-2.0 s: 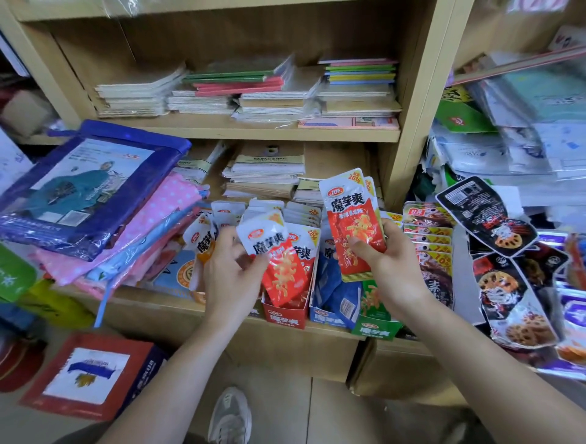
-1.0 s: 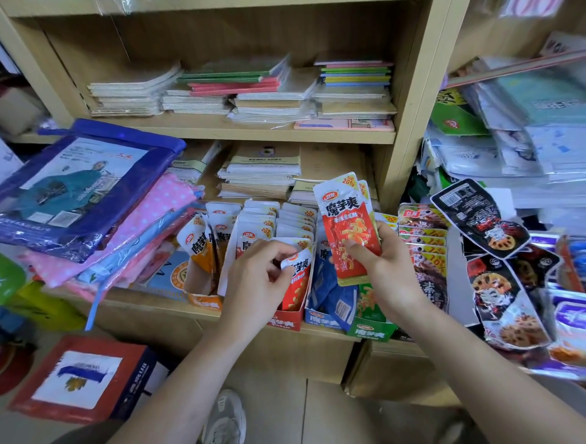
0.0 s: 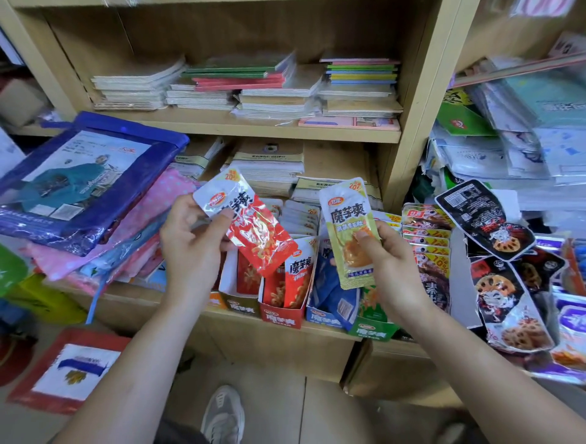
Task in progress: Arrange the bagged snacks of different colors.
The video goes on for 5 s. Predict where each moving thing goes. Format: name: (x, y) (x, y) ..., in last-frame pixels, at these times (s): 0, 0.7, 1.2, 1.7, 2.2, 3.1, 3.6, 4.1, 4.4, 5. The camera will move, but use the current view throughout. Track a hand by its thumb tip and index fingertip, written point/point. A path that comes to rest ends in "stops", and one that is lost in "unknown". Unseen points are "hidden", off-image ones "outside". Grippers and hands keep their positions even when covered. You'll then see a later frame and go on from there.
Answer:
red snack packet: (247, 222) (286, 267) (277, 273) stops
yellow snack packet: (351, 233) (356, 230) (350, 234) (346, 238) (343, 239) (254, 251) stops
red snack packet: (248, 273) (248, 273) (248, 273) (239, 274) (224, 297) (156, 216) (259, 257) (298, 239) (325, 213) (300, 237)
green snack packet: hidden hidden hidden hidden (237, 287) (170, 249) (235, 272) (265, 262) (264, 240) (260, 252)
left hand: (228, 209)/(217, 200) (290, 266)/(284, 257) (248, 233)/(262, 219) (256, 256)/(254, 257) (222, 300)/(225, 294) (125, 194)/(129, 205) (242, 212)/(234, 219) (292, 233)/(287, 214) (264, 237)/(263, 228) (260, 251)/(249, 249)
right hand: (359, 232)/(350, 229) (370, 228)/(356, 228) (363, 232)/(349, 237) (359, 235)/(346, 240) (355, 235)/(343, 242) (292, 201)/(293, 197) (283, 259)/(284, 225) (303, 244)/(302, 236) (332, 215)/(323, 217) (311, 245)/(322, 257)

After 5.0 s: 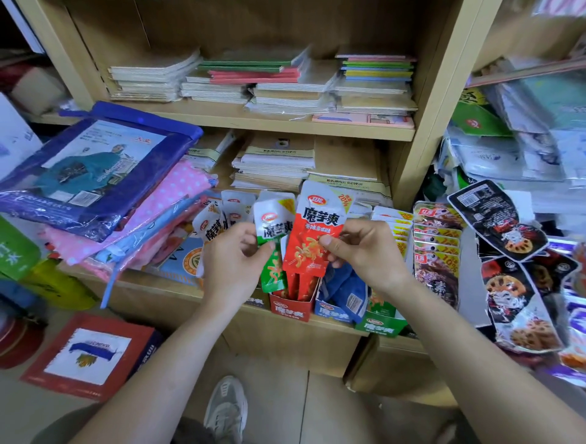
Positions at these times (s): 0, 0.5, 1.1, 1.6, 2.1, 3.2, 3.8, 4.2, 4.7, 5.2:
red snack packet: (314, 230) (321, 238) (307, 255) (301, 266) (346, 218) stops
green snack packet: (273, 244) (279, 245) (223, 188) (261, 199) (357, 243) (388, 284) (387, 284) (391, 300) (386, 289) (386, 297)
left hand: (272, 243)/(262, 240) (272, 246)/(276, 240) (207, 206)/(193, 184) (244, 211)/(243, 195) (340, 244)/(346, 223) (376, 273)/(364, 252) (365, 273)/(373, 266) (359, 273)/(370, 267) (356, 271)/(368, 230) (350, 271)/(350, 236)
right hand: (324, 239)/(333, 251) (327, 241)/(332, 236) (315, 256)/(329, 242) (312, 264)/(313, 218) (357, 231)/(354, 220) (385, 275)/(387, 234) (397, 272)/(403, 249) (410, 301)/(408, 298) (393, 278)/(395, 261) (402, 291)/(395, 268)

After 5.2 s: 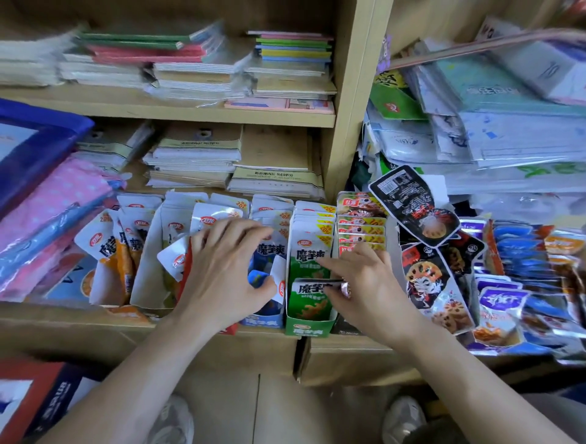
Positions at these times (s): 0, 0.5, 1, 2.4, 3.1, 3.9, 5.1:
green snack packet: (310, 298) (311, 289) (309, 293) (313, 270) stops
left hand: (268, 277)/(269, 236) (270, 273)/(271, 235) (273, 263)/(270, 209) (192, 251)/(190, 242) (185, 244)/(202, 252) (178, 295)/(196, 295) (169, 235)/(179, 201)
right hand: (327, 290)/(319, 266) (310, 279)/(311, 241) (313, 269)/(312, 267) (209, 299)/(196, 230) (214, 293)/(204, 253) (220, 294)/(216, 265) (221, 300)/(232, 274)

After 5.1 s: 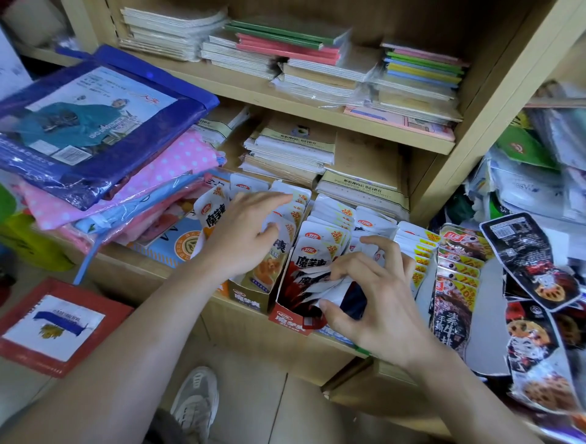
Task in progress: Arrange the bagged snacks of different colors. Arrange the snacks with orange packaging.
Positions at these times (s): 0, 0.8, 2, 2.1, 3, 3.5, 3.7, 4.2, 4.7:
yellow snack packet: (271, 256) (259, 261) (261, 256) (263, 261) (262, 256) stops
black lotus root snack packet: (529, 262) (529, 262) (529, 262) (529, 262) (529, 262) (529, 262) (529, 262) (539, 252) outside
left hand: (275, 223)/(291, 193) (247, 245)/(253, 230) (263, 248)/(269, 212) (271, 240)/(265, 230) (317, 266)/(336, 246) (520, 430)/(521, 378) (486, 380)/(510, 371) (477, 366)/(488, 357) (490, 353)/(487, 347)
right hand: (324, 301)/(335, 278) (311, 276)/(313, 251) (304, 273)/(309, 237) (303, 286)/(311, 237) (470, 385)/(453, 346) outside (543, 368)/(547, 326) (562, 294)/(563, 279) (583, 323)/(579, 295)

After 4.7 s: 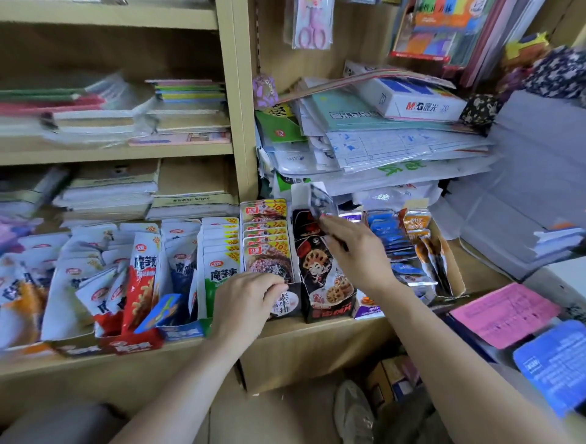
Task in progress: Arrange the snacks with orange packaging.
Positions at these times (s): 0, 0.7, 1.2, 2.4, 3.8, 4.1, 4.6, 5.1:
black lotus root snack packet: (321, 205) (328, 256) stops
orange snack packet: (4, 298) (4, 298) outside outside outside outside (6, 297) (40, 289)
orange snack packet: hidden hidden hidden (18, 260) (35, 244) (24, 255) (79, 216) (84, 223)
orange snack packet: hidden hidden hidden (17, 304) (4, 274) outside hidden hidden
left hand: (285, 286)/(283, 283) (187, 305)/(196, 290) outside outside outside outside outside (33, 262)/(31, 235)
right hand: (328, 237)/(322, 220) (250, 275)/(248, 282) (76, 326)/(71, 312) (24, 246)/(48, 254) (41, 225)/(54, 232) (17, 236)/(11, 217) (78, 201)/(86, 208) (95, 207)/(92, 218)

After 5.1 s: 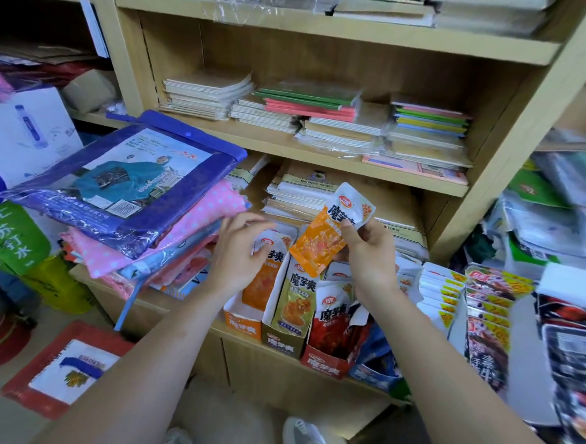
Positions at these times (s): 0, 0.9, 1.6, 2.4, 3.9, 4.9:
orange snack packet: (265, 270) (267, 260) (256, 288) hidden hidden hidden
orange snack packet: (331, 230) (330, 233) (269, 234) (258, 277) (263, 271) hidden
left hand: (267, 244)/(273, 220) (263, 232)/(267, 223) (237, 237)/(243, 227) (252, 266)/(243, 242) (265, 252)/(260, 224) (303, 282)/(315, 246)
right hand: (346, 219)/(340, 228) (343, 221)/(337, 228) (280, 225)/(278, 222) (281, 244)/(284, 224) (282, 246)/(272, 225) (337, 293)/(343, 297)

